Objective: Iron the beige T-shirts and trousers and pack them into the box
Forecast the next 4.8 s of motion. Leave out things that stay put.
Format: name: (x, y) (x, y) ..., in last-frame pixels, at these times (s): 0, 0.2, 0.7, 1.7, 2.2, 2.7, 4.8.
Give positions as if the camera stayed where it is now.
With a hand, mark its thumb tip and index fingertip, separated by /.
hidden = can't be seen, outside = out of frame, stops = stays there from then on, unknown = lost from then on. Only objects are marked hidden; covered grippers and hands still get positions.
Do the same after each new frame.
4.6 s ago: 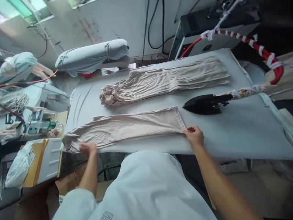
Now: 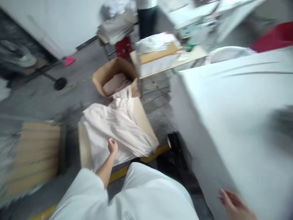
beige trousers: outside outside outside outside (251, 92) hidden outside
left hand: (118, 138)/(117, 139) (190, 145)/(189, 143) outside outside unknown

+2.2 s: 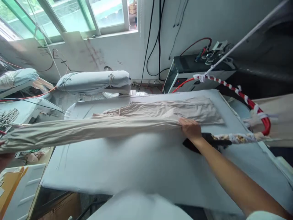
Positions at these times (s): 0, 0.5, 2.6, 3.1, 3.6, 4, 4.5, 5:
black steam iron: (204, 144) (204, 144) (204, 144) (204, 144) (204, 144) (204, 144) (191, 148) (151, 155)
beige trousers: (96, 130) hidden (144, 176) (81, 147) (128, 164) (134, 163) (134, 163) (114, 166)
right hand: (181, 124)/(178, 122) (187, 178)/(187, 177) unknown

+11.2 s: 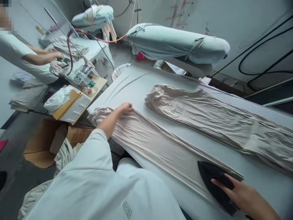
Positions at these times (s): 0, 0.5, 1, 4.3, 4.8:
black steam iron: hidden (127, 109) (114, 131) (281, 207) (281, 207)
beige trousers: (160, 147) (127, 127) (118, 120) hidden hidden
beige trousers: (220, 121) (220, 121) (220, 121) (251, 121) (138, 112)
left hand: (132, 111)/(131, 109) (103, 116)/(104, 111) (98, 111)/(97, 111) (155, 89)/(153, 88) unknown

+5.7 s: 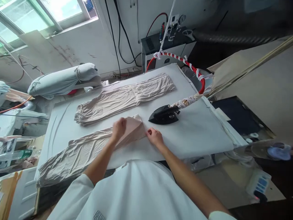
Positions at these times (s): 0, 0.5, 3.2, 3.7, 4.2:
black steam iron: (163, 116) (163, 116) (159, 118) (150, 137) (127, 132)
beige trousers: (94, 149) (105, 138) (141, 126) (141, 126) (105, 145)
left hand: (125, 122)/(127, 123) (113, 113)/(112, 114) (153, 135)/(152, 121) (101, 146)/(99, 142) (79, 136)/(80, 135)
right hand: (146, 132)/(148, 133) (136, 126)/(139, 124) (157, 116)/(161, 113) (138, 138)/(144, 136) (112, 138)/(114, 136)

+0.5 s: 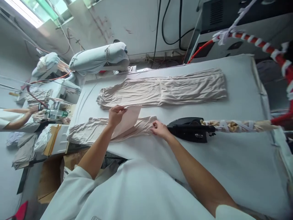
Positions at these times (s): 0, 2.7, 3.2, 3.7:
black steam iron: (190, 130) (180, 128) (160, 142) (138, 128)
beige trousers: (114, 128) (154, 130) (154, 130) (116, 131)
left hand: (127, 109)/(126, 110) (164, 144)/(168, 129) (111, 133)/(111, 128) (97, 116)/(99, 115)
right hand: (149, 127)/(152, 126) (177, 129)/(184, 126) (146, 141)/(153, 141) (121, 130)/(124, 128)

